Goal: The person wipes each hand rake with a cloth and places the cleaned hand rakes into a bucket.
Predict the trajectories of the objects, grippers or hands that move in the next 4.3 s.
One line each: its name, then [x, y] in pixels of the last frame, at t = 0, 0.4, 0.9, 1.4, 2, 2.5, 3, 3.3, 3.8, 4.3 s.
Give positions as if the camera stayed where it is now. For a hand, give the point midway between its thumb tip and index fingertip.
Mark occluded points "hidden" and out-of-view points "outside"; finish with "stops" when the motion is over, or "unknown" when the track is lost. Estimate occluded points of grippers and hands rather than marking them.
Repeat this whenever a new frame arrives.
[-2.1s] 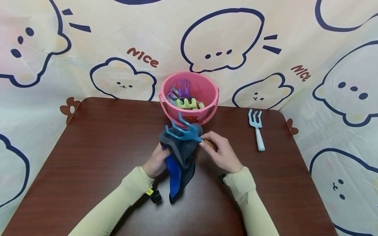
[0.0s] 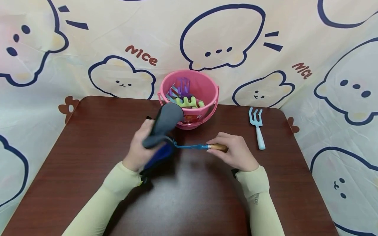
blue hand rake with wooden handle: [194, 147] [194, 155] [194, 152] [199, 145] [185, 138] [193, 150] [195, 149] [195, 148] [198, 147] [245, 125]
blue and gray cloth: [161, 136] [165, 147] [174, 148] [165, 149] [184, 145] [190, 162] [191, 162] [192, 161] [194, 163] [197, 164]
left hand: [165, 135] [182, 157] [177, 155] [163, 137] [181, 139] [189, 151] [194, 152] [195, 153] [198, 160] [198, 167]
right hand: [203, 150] [191, 156] [198, 153] [209, 146] [187, 149] [195, 147] [195, 147] [196, 145] [202, 140] [250, 121]

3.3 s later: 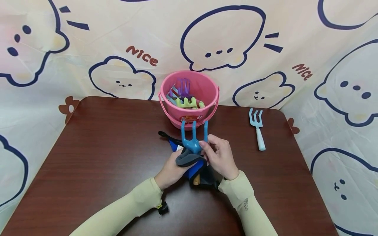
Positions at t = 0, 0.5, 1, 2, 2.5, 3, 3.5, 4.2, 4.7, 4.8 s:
blue hand rake with wooden handle: [196, 149] [198, 147] [246, 126] [199, 88] [183, 91] stops
pale blue plastic hand rake: [258, 129] [258, 129] [258, 129] [258, 129] [258, 129] [258, 129] [258, 129] [257, 133] [258, 121] [256, 119]
left hand: [195, 154] [198, 160] [198, 168] [194, 164] [194, 164] [194, 164] [194, 163] [194, 164] [193, 157] [189, 157]
right hand: [196, 146] [203, 141] [250, 122] [198, 89] [185, 93] [207, 83] [243, 118] [261, 145] [256, 131] [250, 128]

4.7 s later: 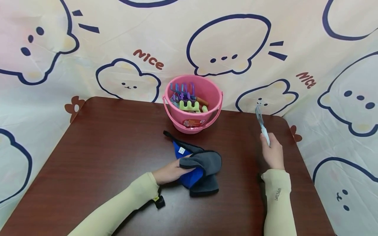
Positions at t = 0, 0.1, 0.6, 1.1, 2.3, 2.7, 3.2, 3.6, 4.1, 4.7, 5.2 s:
pale blue plastic hand rake: [262, 126] [261, 124] [211, 135] [191, 141] [206, 141] [201, 146] [202, 151] [199, 144] [187, 144] [199, 152] [201, 153]
blue and gray cloth: [197, 166] [199, 164] [192, 155] [189, 162] [165, 145] [179, 158] [175, 156] [185, 160] [187, 159] [184, 159] [181, 161]
left hand: [195, 160] [191, 160] [181, 143] [178, 145] [151, 123] [170, 134] [160, 127] [178, 137] [176, 145] [174, 141] [167, 135]
right hand: [258, 136] [253, 133] [206, 146] [189, 159] [206, 155] [200, 157] [202, 160] [198, 155] [190, 160] [198, 162] [200, 164]

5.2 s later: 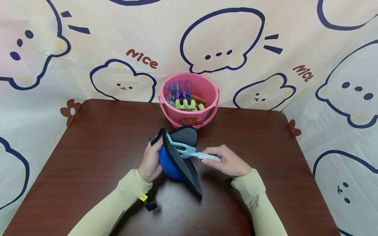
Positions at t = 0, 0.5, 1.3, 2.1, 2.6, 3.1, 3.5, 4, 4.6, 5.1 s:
pale blue plastic hand rake: [193, 153] [196, 152] [196, 161] [196, 159] [198, 161] [207, 141] [202, 137] [211, 133] [218, 130] [189, 149]
blue and gray cloth: [178, 161] [165, 145] [170, 158] [172, 160] [173, 161] [166, 147] [176, 152] [178, 160] [175, 152] [185, 153]
left hand: [163, 135] [169, 139] [179, 160] [174, 158] [169, 157] [148, 127] [163, 126] [171, 141] [169, 148] [177, 143]
right hand: [198, 163] [201, 158] [196, 164] [202, 164] [204, 164] [211, 151] [204, 149] [207, 142] [211, 138] [185, 156]

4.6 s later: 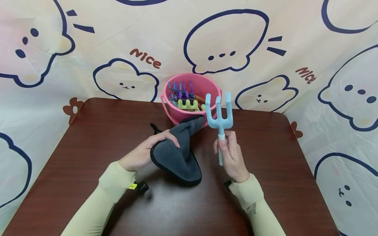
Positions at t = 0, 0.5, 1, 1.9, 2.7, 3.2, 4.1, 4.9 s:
pale blue plastic hand rake: [221, 130] [191, 149] [197, 153] [201, 151] [212, 144] [244, 132] [243, 93] [198, 94]
blue and gray cloth: [178, 152] [187, 153] [189, 163] [190, 166] [190, 163] [190, 163] [185, 157] [186, 156]
left hand: [172, 148] [180, 143] [187, 151] [193, 156] [194, 158] [191, 158] [177, 147] [174, 150]
right hand: [213, 139] [188, 156] [197, 150] [203, 148] [218, 140] [251, 129] [246, 95] [202, 99]

